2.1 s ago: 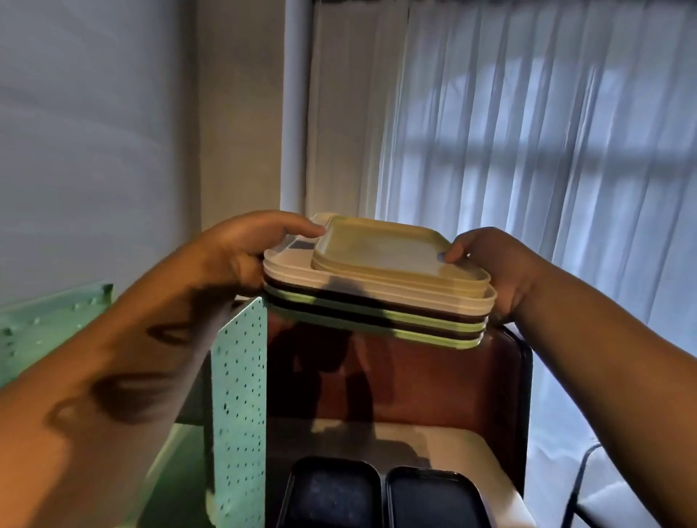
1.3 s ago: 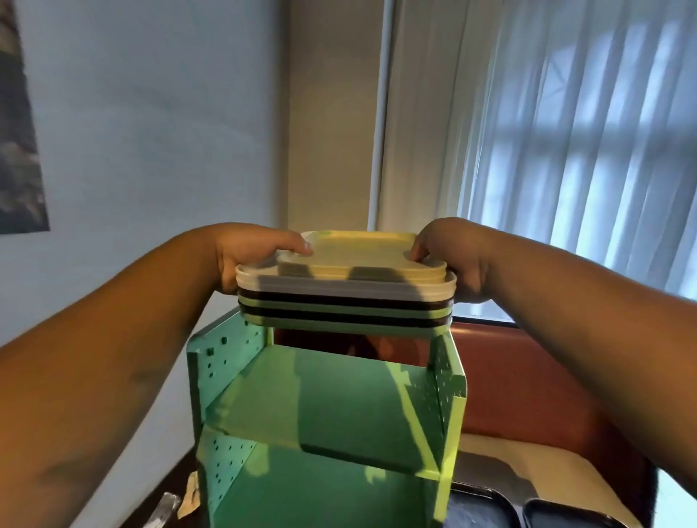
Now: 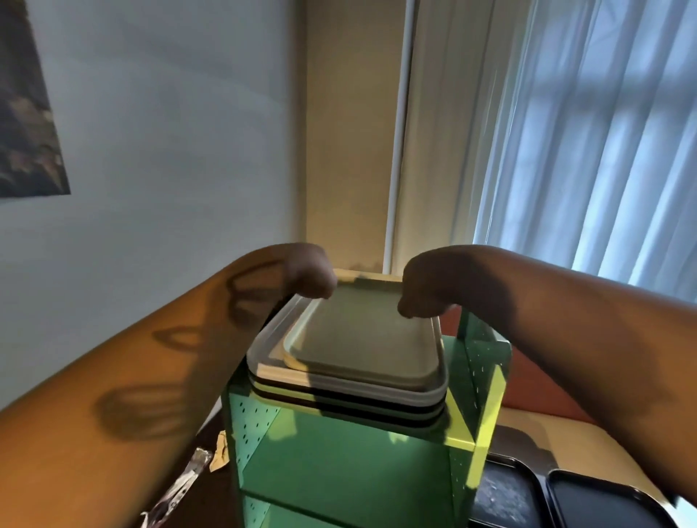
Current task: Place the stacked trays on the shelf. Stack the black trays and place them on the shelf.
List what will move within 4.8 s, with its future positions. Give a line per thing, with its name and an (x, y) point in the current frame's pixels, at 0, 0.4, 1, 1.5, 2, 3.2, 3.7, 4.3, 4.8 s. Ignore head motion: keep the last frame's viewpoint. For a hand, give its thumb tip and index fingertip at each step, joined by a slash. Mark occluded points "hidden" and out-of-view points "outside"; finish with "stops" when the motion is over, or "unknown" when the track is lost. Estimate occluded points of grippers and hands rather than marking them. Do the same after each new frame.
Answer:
stack of multicolored trays: (351, 346) (415, 353) hidden hidden hidden hidden hidden hidden hidden
left hand: (326, 293)/(322, 289) (544, 217)/(528, 174) outside outside outside outside outside outside outside
right hand: (407, 301)/(417, 306) (540, 226)/(528, 230) outside outside outside outside outside outside outside

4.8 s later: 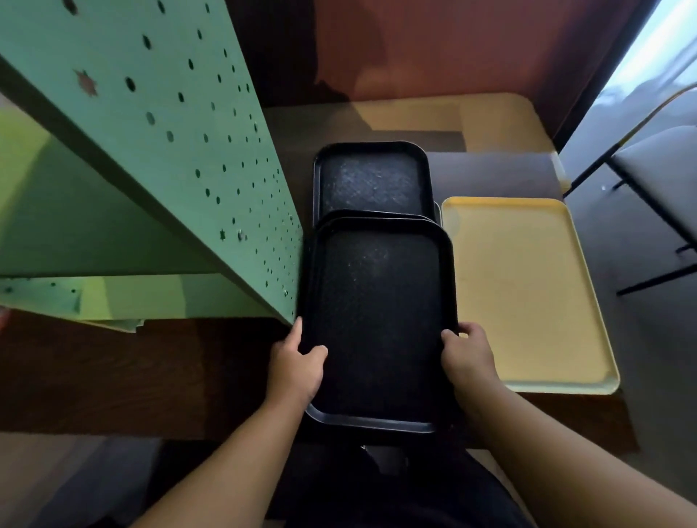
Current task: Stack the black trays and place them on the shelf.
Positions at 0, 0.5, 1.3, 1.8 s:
black tray: (379, 319) (397, 297) (379, 209) (384, 208)
black tray: (365, 216) (322, 277) hidden hidden
left hand: (324, 343)/(301, 314) (337, 333)/(305, 319) (343, 249)/(302, 235) (342, 239)/(299, 222)
right hand: (449, 328)/(449, 324) (463, 298)/(462, 299) (432, 224)/(435, 221) (434, 202)/(439, 219)

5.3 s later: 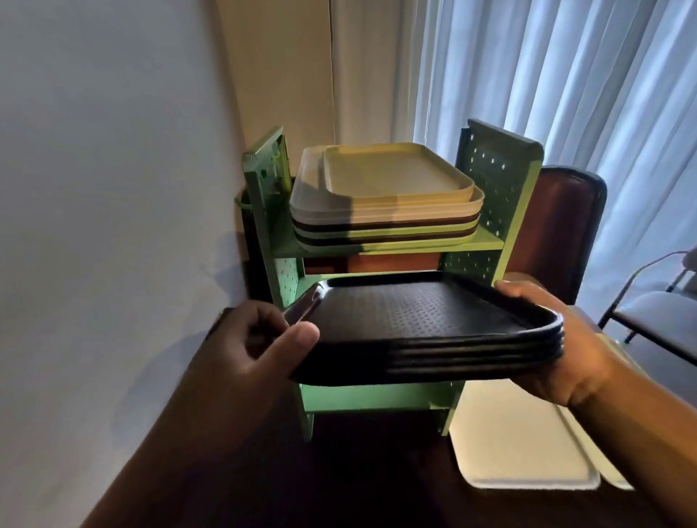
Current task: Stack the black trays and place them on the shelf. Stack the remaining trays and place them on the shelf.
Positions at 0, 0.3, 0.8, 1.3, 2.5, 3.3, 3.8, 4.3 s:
black tray: (419, 314) (402, 329) (383, 321) (385, 323) hidden hidden (368, 382) (368, 382)
pale green tray: (610, 463) (610, 463) (610, 463) (610, 463) (578, 415) (574, 381) (484, 413) (476, 427)
beige tray: (517, 435) (517, 435) (517, 435) (517, 435) (517, 435) (517, 435) (517, 435) (471, 333)
left hand: (305, 340)/(299, 336) (335, 398)/(310, 366) (351, 398)/(313, 347) (334, 383)/(310, 357) (623, 419)/(579, 403) (582, 388)/(567, 395) (488, 438)/(475, 438) (479, 449)/(447, 446)
right hand: (499, 279)/(488, 304) (492, 320)/(466, 323) (463, 348)/(446, 348) (468, 339)/(449, 346) (677, 396)/(682, 397) (679, 369)/(680, 378) (577, 395)/(578, 403) (562, 417)/(558, 416)

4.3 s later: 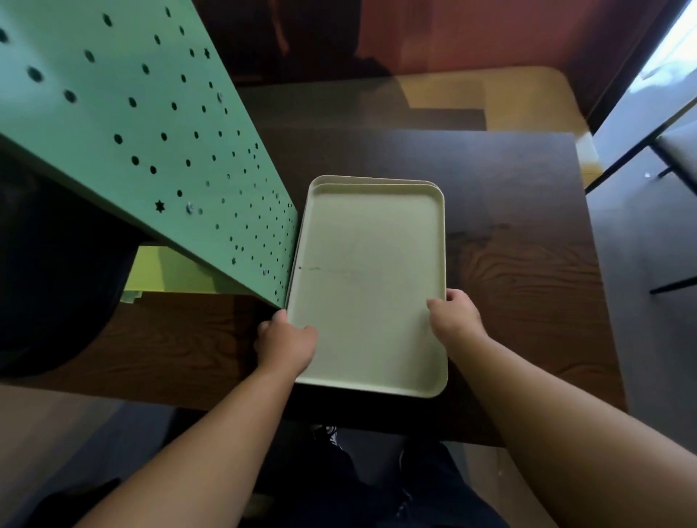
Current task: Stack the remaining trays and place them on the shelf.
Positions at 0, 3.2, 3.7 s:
pale green tray: (370, 283) outside (84, 338)
beige tray: (354, 180) outside hidden
left hand: (308, 328)/(287, 316) outside (82, 321)/(94, 307)
right hand: (432, 300)/(434, 296) (130, 359)/(124, 338) (233, 359)/(224, 355)

